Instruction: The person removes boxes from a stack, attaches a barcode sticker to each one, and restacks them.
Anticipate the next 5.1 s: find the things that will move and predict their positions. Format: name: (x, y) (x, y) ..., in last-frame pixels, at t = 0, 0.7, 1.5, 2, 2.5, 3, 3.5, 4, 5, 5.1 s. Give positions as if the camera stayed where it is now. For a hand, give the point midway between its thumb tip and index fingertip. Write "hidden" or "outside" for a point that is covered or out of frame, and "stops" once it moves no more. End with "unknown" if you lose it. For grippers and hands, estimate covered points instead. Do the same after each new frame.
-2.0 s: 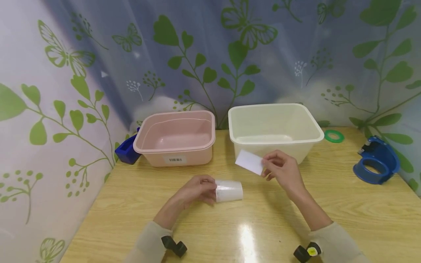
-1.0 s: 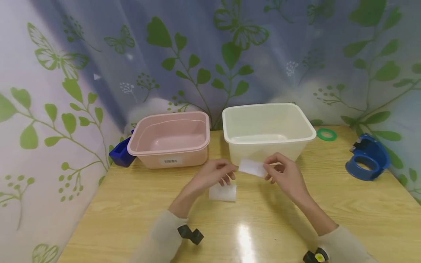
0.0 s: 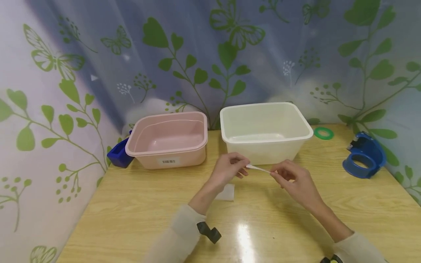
barcode sticker: (259, 169) (263, 165) (266, 163) (265, 158) (264, 156) stops
right hand: (269, 172) (273, 169) (274, 163) (273, 160) (272, 159) (272, 156) stops

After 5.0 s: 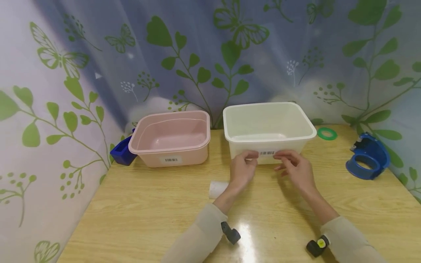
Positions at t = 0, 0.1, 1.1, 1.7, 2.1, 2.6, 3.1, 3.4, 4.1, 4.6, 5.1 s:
left hand: (255, 156) (255, 155) (258, 156) (261, 154) (259, 157) (259, 154) (260, 158) (258, 160) (232, 167) (193, 167) (156, 163)
right hand: (275, 154) (276, 153) (274, 155) (270, 153) (271, 155) (274, 152) (268, 157) (267, 162) (275, 164) (291, 159) (305, 149)

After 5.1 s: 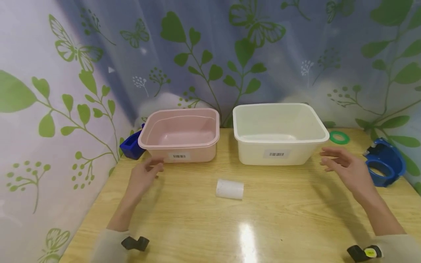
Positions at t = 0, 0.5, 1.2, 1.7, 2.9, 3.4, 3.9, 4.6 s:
left hand: (165, 159) (135, 144) (145, 139) stops
right hand: (317, 152) (330, 142) (317, 137) (316, 138) (313, 139) (311, 145) (309, 145) (310, 142)

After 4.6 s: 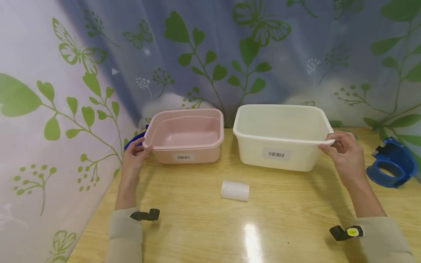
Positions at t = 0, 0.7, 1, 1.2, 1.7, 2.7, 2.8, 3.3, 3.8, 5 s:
barcode sticker: (276, 154) (273, 144) (267, 137) (260, 130) (236, 117) (187, 123) (185, 124) (176, 132) (178, 140) hidden
white plastic box: (282, 136) (278, 125) (272, 117) (265, 108) (240, 97) (188, 104) (185, 105) (176, 113) (180, 121) (183, 126)
right hand: (317, 142) (316, 131) (312, 122) (307, 114) (281, 99) (224, 102) (221, 102) (209, 111) (209, 122) (211, 137)

